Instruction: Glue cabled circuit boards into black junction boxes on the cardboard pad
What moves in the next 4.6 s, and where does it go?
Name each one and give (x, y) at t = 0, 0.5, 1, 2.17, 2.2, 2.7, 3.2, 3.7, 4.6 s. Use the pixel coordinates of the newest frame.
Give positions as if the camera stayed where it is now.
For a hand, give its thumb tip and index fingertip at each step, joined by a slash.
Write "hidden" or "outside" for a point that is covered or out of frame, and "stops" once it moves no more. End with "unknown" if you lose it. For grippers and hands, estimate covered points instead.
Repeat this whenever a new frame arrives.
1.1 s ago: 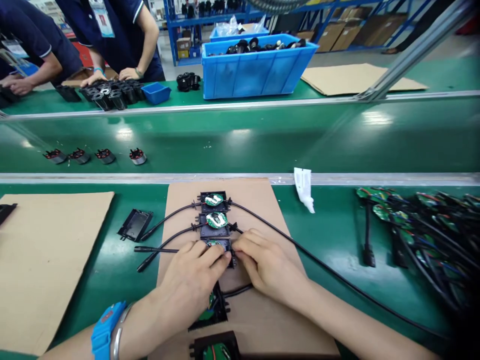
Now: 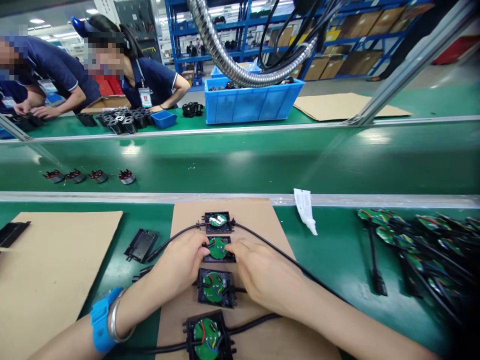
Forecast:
left hand: (203, 247)/(208, 246) (198, 252)/(201, 244) (194, 248)/(197, 256) (213, 261)/(221, 257) (213, 261)/(223, 255) (210, 267)/(224, 257) (213, 270)/(225, 258) (193, 221)/(193, 221) (202, 221)/(204, 221)
right hand: (243, 262)/(227, 254) (232, 259)/(224, 259) (232, 264)/(223, 260) (240, 252)/(239, 258) (241, 252)/(240, 258) (245, 258)/(237, 257) (243, 253)/(234, 256) (244, 223)/(238, 221) (227, 225)/(222, 232)

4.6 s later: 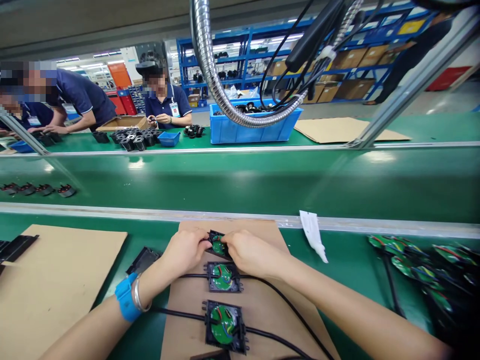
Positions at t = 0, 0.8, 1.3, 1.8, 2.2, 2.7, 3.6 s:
black junction box with cabled circuit board: (218, 245) (217, 252) (217, 252) (223, 253) (224, 255) (226, 254) (210, 252)
left hand: (207, 242)/(208, 242) (204, 244)/(199, 253) (203, 245)/(200, 242) (209, 264)/(216, 264) (210, 267)/(226, 254) (211, 264)/(225, 259) (198, 248)/(200, 251)
right hand: (232, 248)/(227, 255) (233, 262)/(226, 264) (234, 267)/(226, 265) (239, 255)/(238, 261) (240, 255)/(240, 262) (241, 261)/(237, 261) (211, 263)/(211, 254)

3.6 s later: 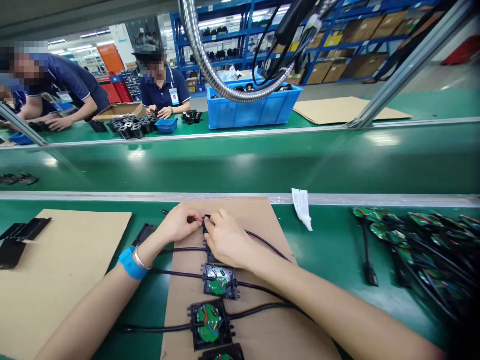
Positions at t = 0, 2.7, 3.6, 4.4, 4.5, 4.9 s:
left hand: (198, 222)/(199, 224) outside outside outside outside outside

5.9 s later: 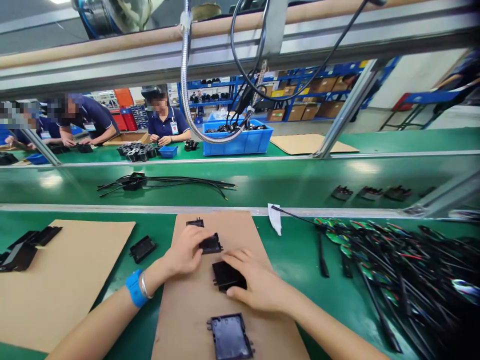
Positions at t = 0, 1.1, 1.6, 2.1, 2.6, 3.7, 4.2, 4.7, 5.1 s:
black junction box: (195, 227) (204, 228) hidden hidden hidden (218, 238) stops
black junction box: (209, 243) (208, 244) hidden hidden hidden (222, 258) stops
black junction box: (229, 274) (216, 271) hidden hidden hidden (222, 289) stops
black junction box: (230, 282) (219, 301) hidden hidden hidden (221, 321) stops
black junction box: (230, 337) (227, 332) hidden hidden hidden (230, 357) (230, 357) (230, 357) hidden
round green circuit board with cables: hidden hidden hidden hidden hidden hidden hidden (235, 292) (232, 304)
round green circuit board with cables: hidden hidden hidden hidden hidden hidden hidden (250, 335) (233, 303)
round green circuit board with cables: hidden hidden hidden hidden hidden hidden hidden outside (236, 333)
left hand: (198, 252)/(212, 236) (207, 239)/(208, 233) (215, 245)/(216, 239) (246, 238)/(243, 233) outside/(470, 297) (219, 264)/(239, 230) (200, 281)/(224, 254) (191, 296)/(206, 278) (201, 258)/(194, 270)
right hand: (231, 292)/(220, 262) (223, 333)/(217, 280) (265, 298)/(259, 271) outside unknown

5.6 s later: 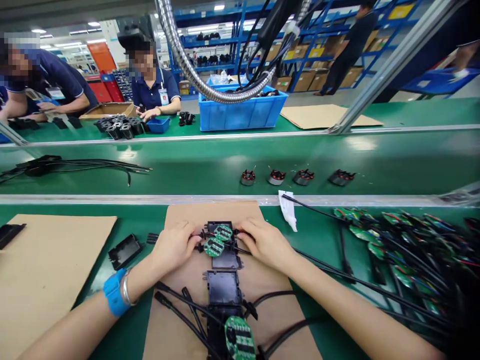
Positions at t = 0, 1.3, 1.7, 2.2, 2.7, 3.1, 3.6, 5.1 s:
round green circuit board with cables: (214, 246) (214, 267) (226, 257) (227, 252) (220, 253) stops
round green circuit board with cables: (239, 334) (239, 334) (239, 334) (239, 334) (239, 334) (244, 332) (224, 292) (225, 292)
round green circuit board with cables: (243, 351) (243, 351) (243, 351) (243, 351) (243, 351) (243, 351) (243, 351) (228, 343)
left hand: (196, 237)/(194, 238) (199, 249)/(199, 240) (201, 254)/(203, 255) (197, 253)/(195, 256) (194, 265)/(197, 257) (203, 307)/(204, 310) (191, 284)/(185, 285) (179, 343)/(181, 345)
right hand: (242, 234)/(237, 233) (240, 248)/(241, 247) (254, 256)/(250, 255) (261, 251)/(260, 254) (252, 263)/(248, 261) (245, 349)/(249, 328) (252, 286)/(250, 287) (260, 332)/(265, 349)

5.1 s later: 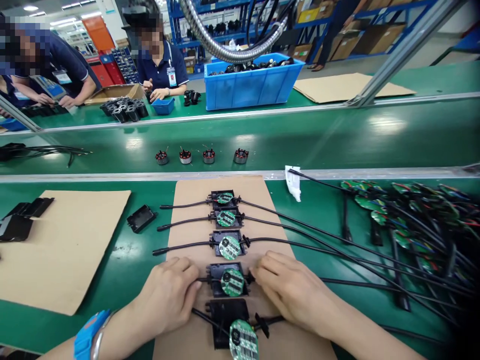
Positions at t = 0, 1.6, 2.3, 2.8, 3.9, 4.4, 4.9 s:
white glue tube: (293, 182) (297, 172) (246, 167) (226, 168) (215, 174) (223, 173) (231, 171)
left hand: (192, 282)/(193, 285) (215, 261)/(219, 262) (243, 188)/(235, 188) (226, 184)/(219, 184) (215, 188)/(210, 189) (220, 187)/(215, 188) (226, 184)/(221, 186)
right hand: (261, 276)/(264, 289) (283, 176)/(295, 184) (238, 179)/(235, 184) (223, 178)/(222, 183) (217, 180)/(219, 186) (223, 179)/(223, 184) (229, 177)/(229, 182)

